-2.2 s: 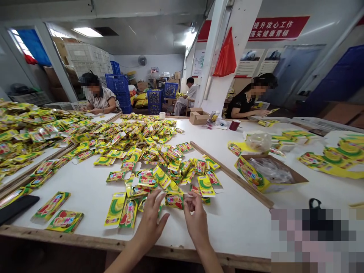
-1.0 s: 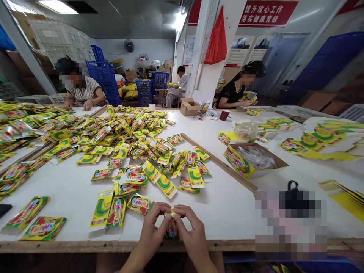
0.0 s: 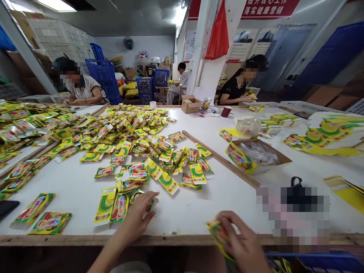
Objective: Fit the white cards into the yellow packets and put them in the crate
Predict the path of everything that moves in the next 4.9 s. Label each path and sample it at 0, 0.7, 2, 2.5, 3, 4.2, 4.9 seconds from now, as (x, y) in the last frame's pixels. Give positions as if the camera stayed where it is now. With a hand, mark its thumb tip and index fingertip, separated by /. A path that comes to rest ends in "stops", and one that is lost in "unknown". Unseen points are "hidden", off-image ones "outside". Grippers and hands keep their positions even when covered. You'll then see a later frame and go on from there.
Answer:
yellow-green packet: (142, 200) (169, 216) (168, 223) (168, 223) hidden hidden hidden
yellow-green packet: (138, 174) (138, 174) (138, 174) (138, 174) (140, 178) (164, 219) (164, 220)
left hand: (153, 212)/(158, 195) (165, 213)/(162, 200) (167, 209)/(169, 208) (166, 214)/(170, 213) (136, 185)/(136, 172) (163, 207)/(164, 200) (163, 202)/(165, 202)
right hand: (221, 219)/(217, 220) (179, 209)/(180, 203) (173, 208)/(170, 207) (176, 213)/(171, 213) unknown

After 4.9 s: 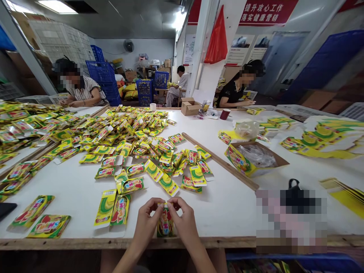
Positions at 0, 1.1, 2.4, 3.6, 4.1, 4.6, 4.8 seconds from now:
yellow-green packet: (133, 185) (143, 189) (167, 221) hidden hidden hidden hidden
yellow-green packet: (120, 210) (120, 210) (120, 210) (134, 206) (168, 210) (168, 220) (169, 220)
left hand: (164, 204)/(165, 203) (147, 197)/(141, 181) (165, 208)/(168, 209) (137, 214)/(137, 198) (157, 215)/(159, 198) (167, 212)/(167, 207) (168, 210)/(171, 207)

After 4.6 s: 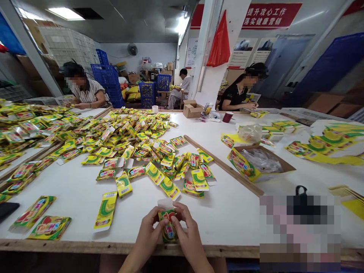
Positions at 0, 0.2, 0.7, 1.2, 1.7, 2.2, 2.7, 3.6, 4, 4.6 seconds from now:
yellow-green packet: (168, 226) (170, 226) (173, 227) (172, 226) (220, 242) hidden hidden hidden hidden hidden
yellow-green packet: (106, 210) (106, 210) (106, 210) (106, 210) (106, 210) (135, 219) (168, 227) (174, 229) stops
left hand: (168, 217)/(168, 212) (169, 215)/(172, 212) (172, 213)/(175, 211) (171, 209)/(173, 211) (138, 206)/(136, 195) (137, 223)/(138, 217) (161, 216)/(155, 205) (169, 214)/(171, 209) (172, 217)/(176, 215) (174, 212)/(177, 213)
right hand: (174, 216)/(172, 205) (175, 214)/(172, 210) (177, 213)/(174, 213) (177, 208)/(175, 211) (223, 225)/(220, 226) (175, 240)/(169, 229) (174, 225)/(175, 213) (180, 211)/(177, 209) (178, 217)/(175, 216) (180, 212)/(177, 214)

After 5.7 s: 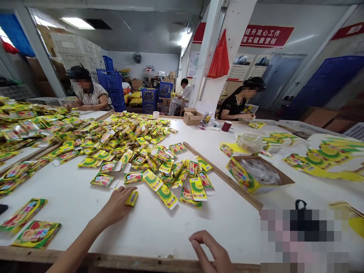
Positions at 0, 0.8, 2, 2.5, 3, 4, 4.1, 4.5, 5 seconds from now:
yellow-green packet: (131, 198) (170, 215) (167, 230) (167, 231) (168, 235) hidden hidden hidden hidden
yellow-green packet: (167, 196) (167, 196) (167, 196) (167, 196) (167, 196) (175, 220) (170, 234) (164, 239) (162, 238)
left hand: (126, 203)/(137, 188) (164, 238)/(170, 232) (166, 225)/(171, 225) (165, 224)/(169, 222) (166, 224)/(169, 224) (174, 215)/(179, 210) (171, 222)/(175, 215) (162, 232)/(157, 216) (160, 233)/(158, 217)
right hand: (193, 239)/(191, 245) (174, 226)/(178, 214) (173, 226)/(167, 223) (173, 224)/(168, 221) (172, 223)/(169, 223) (185, 233)/(185, 225) (181, 232)/(182, 225) (175, 234)/(173, 226) (175, 230)/(171, 217)

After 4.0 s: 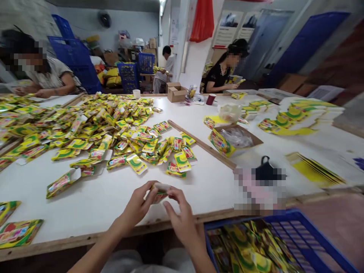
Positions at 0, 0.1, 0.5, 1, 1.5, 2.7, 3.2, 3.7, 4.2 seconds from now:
yellow-green packet: (159, 192) (156, 204) (152, 209) (150, 209) (149, 210) hidden hidden hidden hidden
yellow-green packet: (136, 164) (136, 164) (136, 164) (136, 164) (136, 164) (143, 180) (149, 208) (153, 209) (153, 210)
left hand: (156, 189)/(161, 184) (153, 195)/(158, 188) (146, 205)/(142, 192) (144, 206)/(141, 193) (146, 202)/(147, 196) (140, 179)/(144, 180) (141, 196)/(136, 193) (146, 199)/(148, 194) (152, 199)/(153, 195)
right hand: (167, 202)/(167, 194) (163, 201)/(164, 195) (158, 203)/(156, 198) (157, 200)/(153, 191) (152, 201)/(149, 198) (173, 208)/(170, 207) (157, 209)/(154, 200) (159, 197)/(156, 195) (157, 197)/(155, 197)

